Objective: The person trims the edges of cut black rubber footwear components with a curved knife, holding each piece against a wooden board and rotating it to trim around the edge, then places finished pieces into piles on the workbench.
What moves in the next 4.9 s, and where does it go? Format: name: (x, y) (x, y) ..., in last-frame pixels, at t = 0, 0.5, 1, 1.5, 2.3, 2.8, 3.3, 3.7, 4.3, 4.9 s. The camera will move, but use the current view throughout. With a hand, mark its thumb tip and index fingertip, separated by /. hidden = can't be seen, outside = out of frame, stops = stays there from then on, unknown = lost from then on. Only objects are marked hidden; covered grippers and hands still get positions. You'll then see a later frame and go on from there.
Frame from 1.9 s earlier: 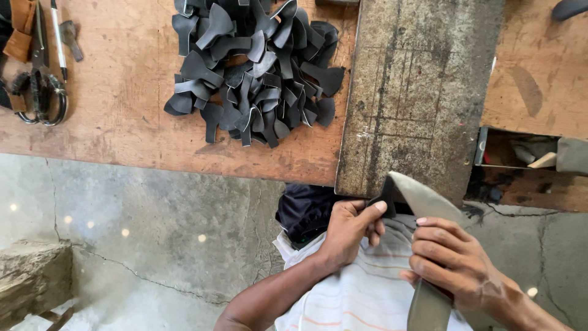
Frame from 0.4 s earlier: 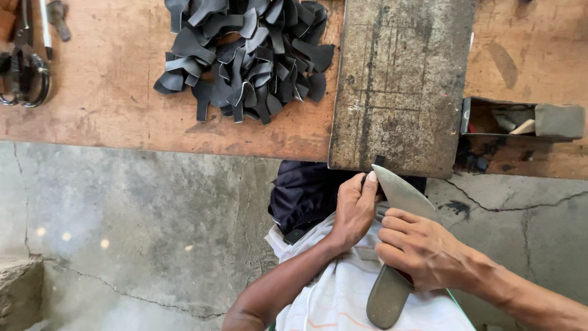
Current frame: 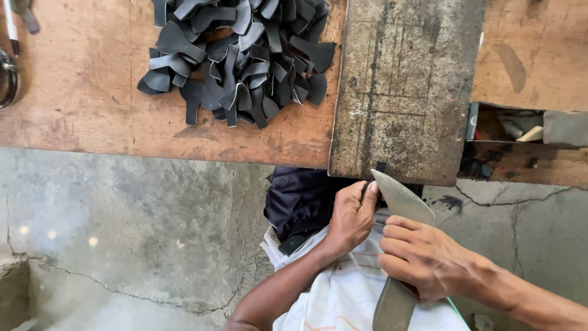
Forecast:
curved knife with red grip: (407, 246) (390, 238) (388, 236) (395, 243) (399, 250) (387, 239) (430, 216) (462, 218) (509, 208) (437, 226)
black flared rubber piece: (379, 175) (380, 180) (383, 176) (389, 178) (386, 185) (390, 193) (373, 214) (357, 129) (360, 160) (362, 190)
left hand: (376, 182)/(375, 198) (378, 196)/(384, 206) (370, 187)/(381, 193) (382, 185)/(385, 198) (378, 192)/(381, 204) (388, 228)/(385, 223) (378, 223)/(377, 222) (358, 146)/(349, 112) (382, 155)/(367, 118) (373, 202)/(377, 210)
right hand: (402, 285)/(398, 265) (389, 272)/(382, 255) (373, 263)/(369, 251) (375, 268)/(378, 259) (385, 283)/(384, 265) (382, 271)/(380, 255) (395, 237)/(411, 228) (428, 221)/(439, 227) (467, 222)/(480, 224) (402, 244)/(417, 243)

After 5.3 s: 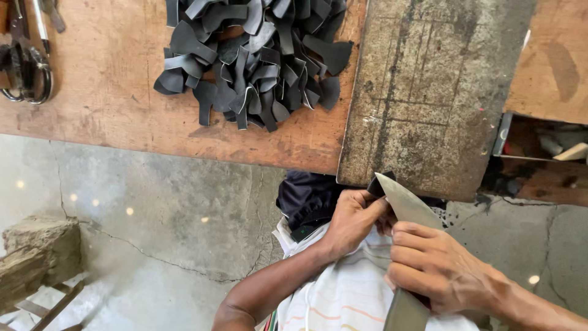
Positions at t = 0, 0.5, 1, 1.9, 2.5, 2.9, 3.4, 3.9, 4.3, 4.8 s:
curved knife with red grip: (418, 256) (406, 240) (410, 244) (415, 256) (408, 250) (414, 246) (412, 228) (455, 224) (458, 229) (527, 248)
black flared rubber piece: (379, 184) (382, 168) (390, 168) (397, 179) (394, 186) (392, 191) (390, 191) (386, 191) (406, 133) (398, 123)
left hand: (388, 197)/(394, 213) (388, 187)/(393, 204) (390, 181)/(393, 192) (402, 186)/(405, 203) (403, 207)/(403, 216) (401, 196)/(406, 209) (405, 218)/(407, 220) (386, 199)/(387, 188) (385, 134)/(393, 126) (449, 238)/(490, 232)
right hand: (402, 297)/(402, 277) (395, 274)/(392, 259) (396, 273)/(393, 260) (409, 295)/(402, 274) (405, 287)/(404, 269) (409, 285)/(409, 267) (406, 265)/(401, 247) (420, 245)/(432, 236) (424, 246)/(437, 240) (477, 250)/(488, 252)

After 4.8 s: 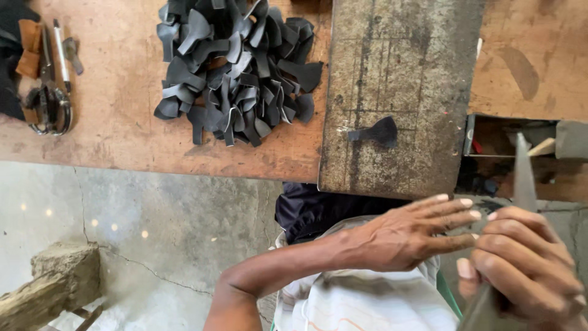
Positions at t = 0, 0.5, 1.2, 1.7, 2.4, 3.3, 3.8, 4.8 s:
curved knife with red grip: (513, 248) (436, 249) (407, 258) (403, 255) (410, 256) (402, 254) (414, 262) (427, 271)
black flared rubber piece: (378, 133) (372, 169) (374, 180) (374, 181) (377, 183) (375, 194) (381, 190) (374, 199)
left hand: (443, 244)/(482, 236) (368, 196)/(385, 171) (384, 196)/(392, 216) (388, 195)/(389, 216) (394, 191)/(401, 208) (398, 209)/(394, 221) (398, 201)/(399, 218) (392, 211)/(403, 230)
right hand: (464, 252)/(475, 255) (404, 276)/(413, 266) (396, 294)/(393, 277) (394, 289)/(389, 275) (402, 294)/(395, 276) (405, 295)/(394, 273) (407, 298)/(402, 279) (404, 305)/(410, 289)

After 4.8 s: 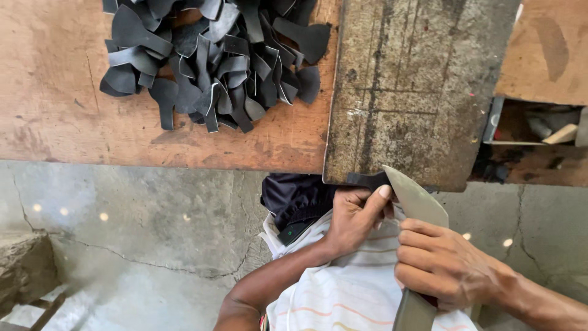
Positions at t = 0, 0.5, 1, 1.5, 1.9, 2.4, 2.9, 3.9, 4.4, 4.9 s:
curved knife with red grip: (424, 253) (408, 244) (395, 236) (427, 193) (407, 181) (387, 190) (441, 199) outside outside outside
black flared rubber piece: (370, 180) (370, 172) (362, 183) (365, 185) (377, 167) outside stops
left hand: (385, 190)/(395, 208) (388, 181)/(384, 202) (385, 202)/(392, 203) (374, 202)/(382, 221) (383, 186)/(374, 206) (453, 113)/(464, 14) (408, 74)/(420, 32) (438, 149)/(475, 95) (441, 156)/(459, 107) (443, 156)/(465, 107)
right hand: (401, 287)/(408, 272) (400, 283)/(398, 265) (390, 271)/(391, 255) (396, 215)/(403, 201) (385, 208)/(381, 187) (370, 212)/(368, 193) (397, 221)/(409, 209) outside outside outside

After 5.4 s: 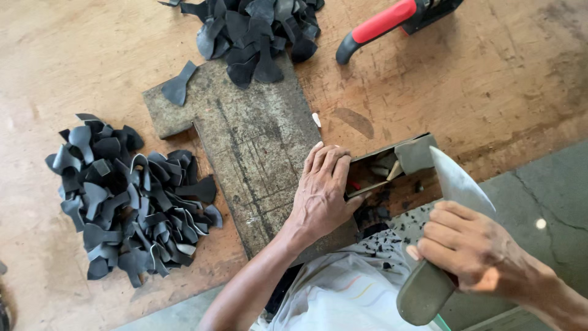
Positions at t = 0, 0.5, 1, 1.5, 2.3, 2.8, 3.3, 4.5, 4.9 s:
curved knife with red grip: (452, 237) (412, 215) (396, 206) (405, 171) (503, 144) (495, 136) (446, 229) (517, 211) (484, 98)
right hand: (418, 259)/(427, 249) (401, 248)/(398, 228) (385, 237)/(384, 222) (373, 172)/(383, 165) (511, 130)/(521, 146) (507, 130)/(524, 142) (417, 245)/(418, 235) (527, 204)/(543, 218) (483, 81)/(484, 94)

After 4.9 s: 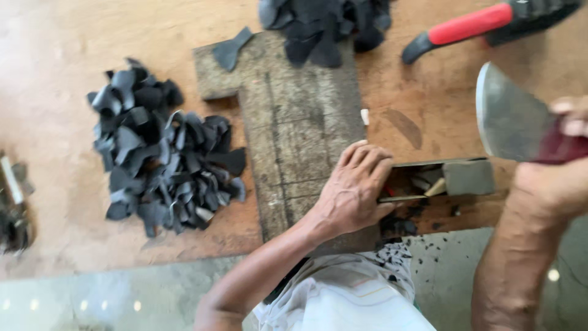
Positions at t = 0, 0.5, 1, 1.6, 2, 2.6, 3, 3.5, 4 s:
curved knife with red grip: (560, 133) (446, 170) (388, 180) (391, 186) (384, 189) (467, 205) (466, 175) (453, 192) (420, 236)
black flared rubber piece: (237, 188) (237, 188) (247, 189) (257, 190) (288, 187) (288, 187) (288, 187) (290, 193) (346, 248)
left hand: (394, 206)/(392, 161) (357, 198)/(348, 167) (263, 177)/(242, 160) (262, 187)/(253, 175) (270, 110)/(262, 99) (316, 158)/(326, 144) (395, 265)/(418, 254) (298, 209)/(279, 186) (345, 255)/(352, 251)
right hand: (567, 114)/(561, 128) (479, 138)/(443, 148) (436, 153)/(390, 165) (421, 164)/(395, 174) (404, 169)/(389, 177) (508, 182)/(484, 195) (500, 148)/(487, 153) (488, 189)/(481, 191) (410, 257)/(411, 235)

